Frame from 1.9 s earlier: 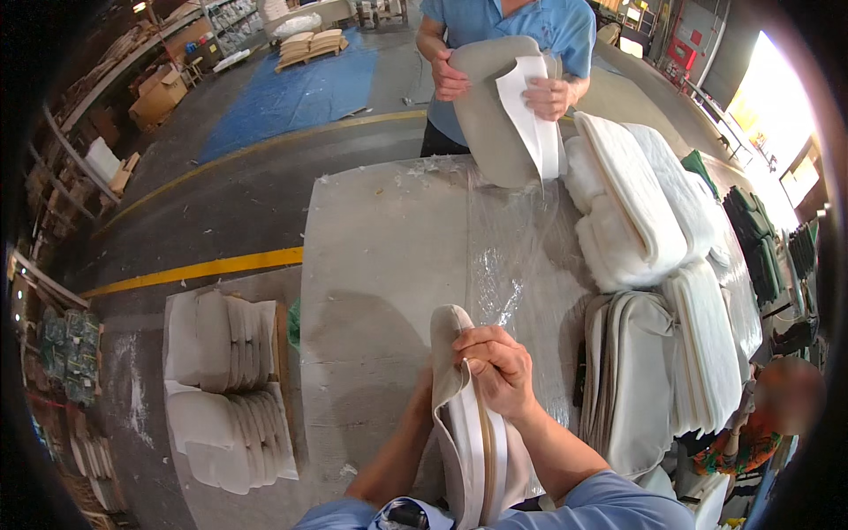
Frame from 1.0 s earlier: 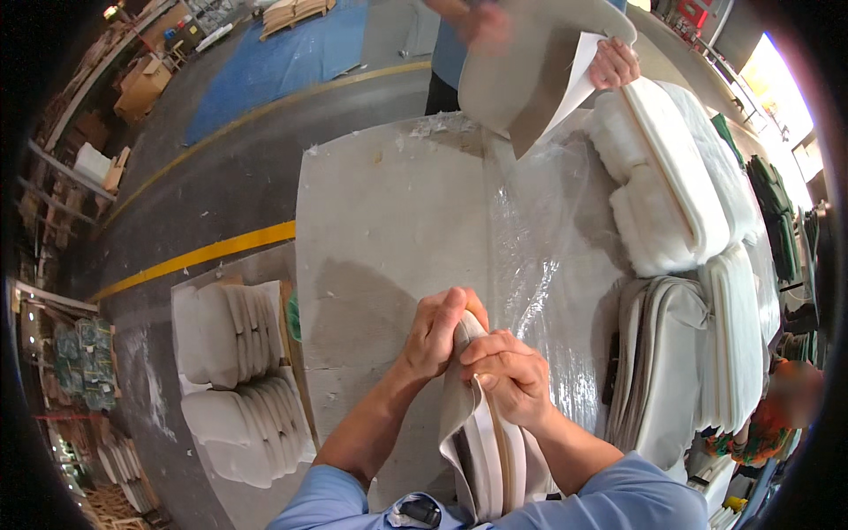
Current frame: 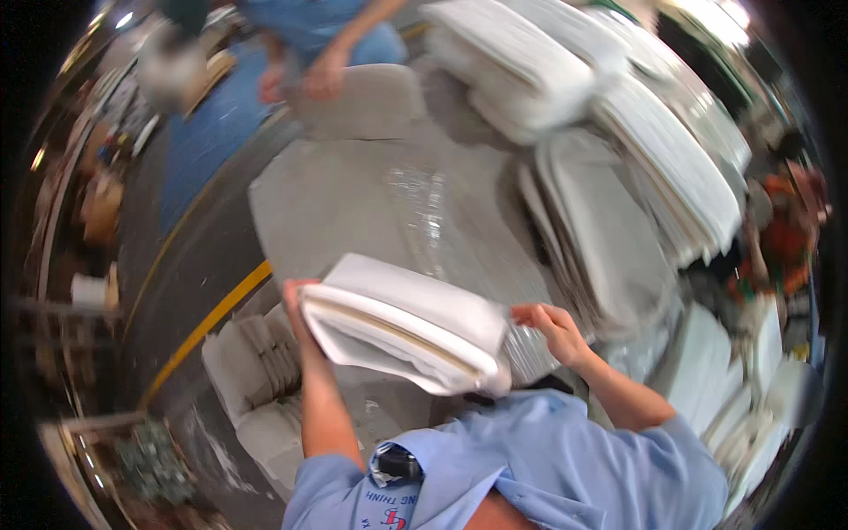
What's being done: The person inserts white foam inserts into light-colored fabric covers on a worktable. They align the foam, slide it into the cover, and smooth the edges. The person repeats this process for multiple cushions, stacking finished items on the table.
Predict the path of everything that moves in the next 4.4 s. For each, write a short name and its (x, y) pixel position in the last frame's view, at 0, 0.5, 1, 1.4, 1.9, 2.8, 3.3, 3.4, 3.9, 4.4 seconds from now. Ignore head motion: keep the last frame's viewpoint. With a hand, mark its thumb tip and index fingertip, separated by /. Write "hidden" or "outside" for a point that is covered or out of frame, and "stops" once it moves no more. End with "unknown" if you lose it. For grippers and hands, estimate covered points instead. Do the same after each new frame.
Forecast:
light gray fabric-covered foam cushion: (404, 329) (411, 310) (424, 332) (456, 349) (470, 349) (419, 377) (408, 366) (406, 362) (401, 378) (396, 383)
left hand: (285, 283)/(311, 283) (276, 326)/(300, 309) (334, 400)/(352, 379) (408, 407)/(402, 365) (495, 262)/(485, 218) (444, 268)/(460, 248) (460, 277)/(467, 260) (459, 272)/(462, 260) (447, 290)/(441, 288) (456, 272)/(450, 269)
right hand: (531, 305)/(510, 309) (529, 298)/(505, 288) (527, 217)/(496, 235) (529, 215)/(499, 226) (513, 253)/(522, 244) (480, 274)/(471, 273) (491, 285)/(482, 279) (488, 283)/(480, 279) (476, 288)/(471, 283) (471, 286)/(468, 283)

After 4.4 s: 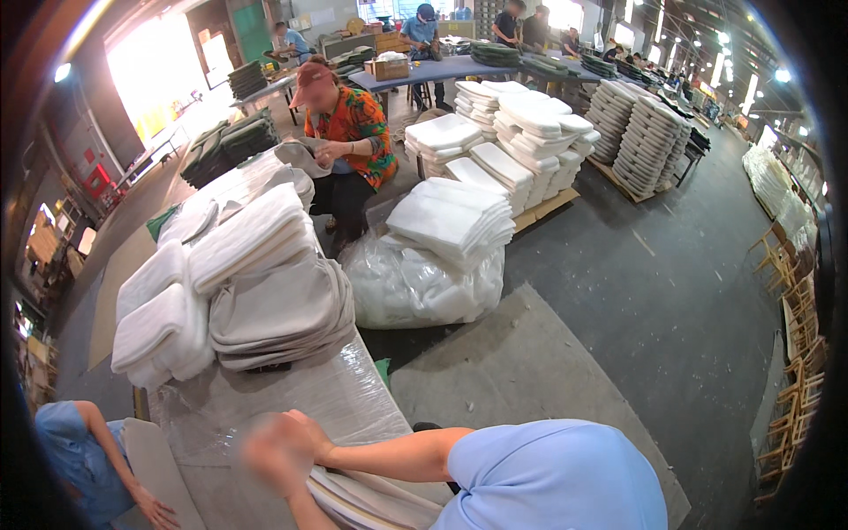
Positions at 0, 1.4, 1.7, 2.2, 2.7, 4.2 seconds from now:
light gray fabric-covered foam cushion: (364, 503) (344, 487) (355, 488) (344, 492) (342, 492) (346, 485)
left hand: (264, 434)/(264, 438) (267, 447)/(258, 437) (273, 429)/(265, 425) (249, 432)/(252, 435) (259, 434)/(257, 432) outside
right hand: (272, 426)/(275, 428) (270, 417)/(269, 426) (276, 418)/(276, 418) (267, 430)/(268, 427) (269, 429)/(269, 425) (295, 424)/(286, 420)

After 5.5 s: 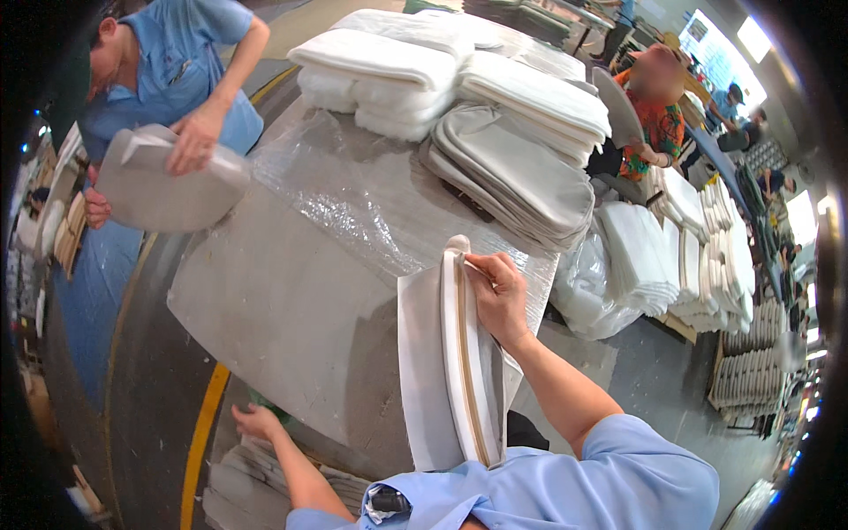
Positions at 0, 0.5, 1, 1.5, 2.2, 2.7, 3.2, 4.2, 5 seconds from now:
light gray fabric-covered foam cushion: (454, 358) (452, 356) (448, 358) (443, 367) (448, 362) (455, 347) (460, 355) (440, 364) (458, 402)
left hand: (246, 400)/(232, 401) (393, 209)/(399, 204) (446, 202)/(449, 209) (438, 220)/(441, 224) (433, 211)/(450, 215) (429, 209)/(448, 215) (451, 215)/(456, 222) (429, 224)/(437, 230) (480, 258)/(492, 266)
right hand: (472, 269)/(469, 259) (495, 204)/(468, 209) (471, 206)/(440, 210) (458, 208)/(457, 199) (454, 207)/(452, 198) (472, 196)/(455, 196) (476, 188)/(453, 188) (417, 205)/(412, 210) (474, 250)/(471, 248)

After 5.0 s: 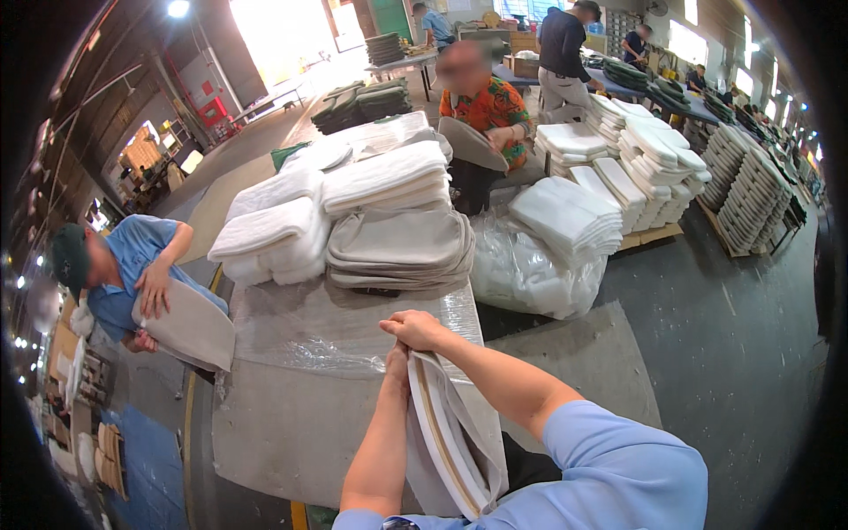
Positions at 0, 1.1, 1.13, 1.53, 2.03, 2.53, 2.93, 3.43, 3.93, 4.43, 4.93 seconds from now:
left hand: (399, 325)/(417, 325) (411, 343)/(411, 331) (411, 344)/(411, 331) (420, 339)/(421, 326) (429, 332)/(430, 326) (425, 334)/(426, 328) (424, 333)/(425, 330) (412, 340)/(410, 339) (410, 344)/(410, 342) stops
right hand: (379, 324)/(388, 323) (420, 339)/(428, 318) (422, 350)/(431, 323) (440, 327)/(438, 333) (437, 336)/(441, 337) (437, 336)/(440, 336) (430, 336)/(438, 338) (408, 347)/(415, 348) (417, 321)/(404, 326) (409, 331)/(404, 336) (405, 330)/(403, 338)

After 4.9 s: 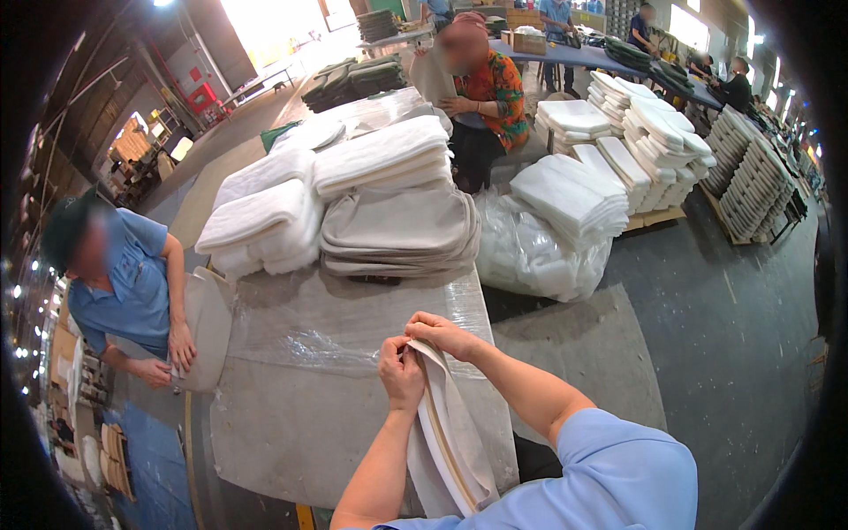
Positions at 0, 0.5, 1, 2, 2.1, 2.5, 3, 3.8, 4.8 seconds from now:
light gray fabric-covered foam cushion: (445, 431) (445, 434) (448, 431) (439, 422) (441, 421) (443, 427) (451, 422) (442, 416) (462, 405)
left hand: (409, 344)/(408, 341) (409, 344)/(407, 342) (427, 363)/(402, 348) (399, 294)/(421, 305) (402, 296)/(425, 304) (409, 303)/(420, 302) (390, 322)/(404, 315) (420, 389)/(411, 387) (454, 478)/(466, 484)
right hand: (406, 325)/(403, 333) (404, 327)/(403, 332) (410, 319)/(404, 330) (430, 286)/(407, 298) (429, 285)/(408, 292) (407, 297)/(407, 285) (394, 321)/(391, 307) (415, 284)/(387, 315) (450, 299)/(441, 300)

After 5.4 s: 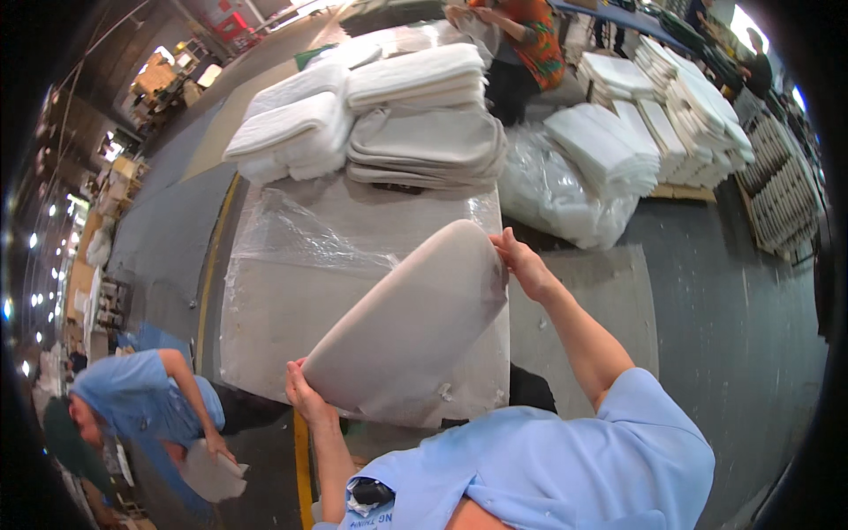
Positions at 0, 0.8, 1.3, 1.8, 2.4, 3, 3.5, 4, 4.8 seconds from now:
light gray fabric-covered foam cushion: (408, 325) (434, 348) (419, 342) (461, 388) (473, 393) (475, 394) (464, 396) (459, 387) (465, 305)
left hand: (290, 363)/(309, 360) (320, 386)/(346, 382) (276, 377)/(313, 382) (373, 423)/(378, 425) (442, 362)/(431, 363) (432, 350)/(423, 361) (409, 366)/(400, 377) (373, 400)/(373, 402) (386, 378)/(409, 362)
right hand: (507, 226)/(478, 238) (526, 251)/(493, 273) (538, 234)/(508, 258) (520, 299)/(514, 314) (477, 334)/(476, 327) (470, 325)/(471, 323) (468, 326)/(471, 322) (530, 309)/(537, 292) (520, 332)/(516, 286)

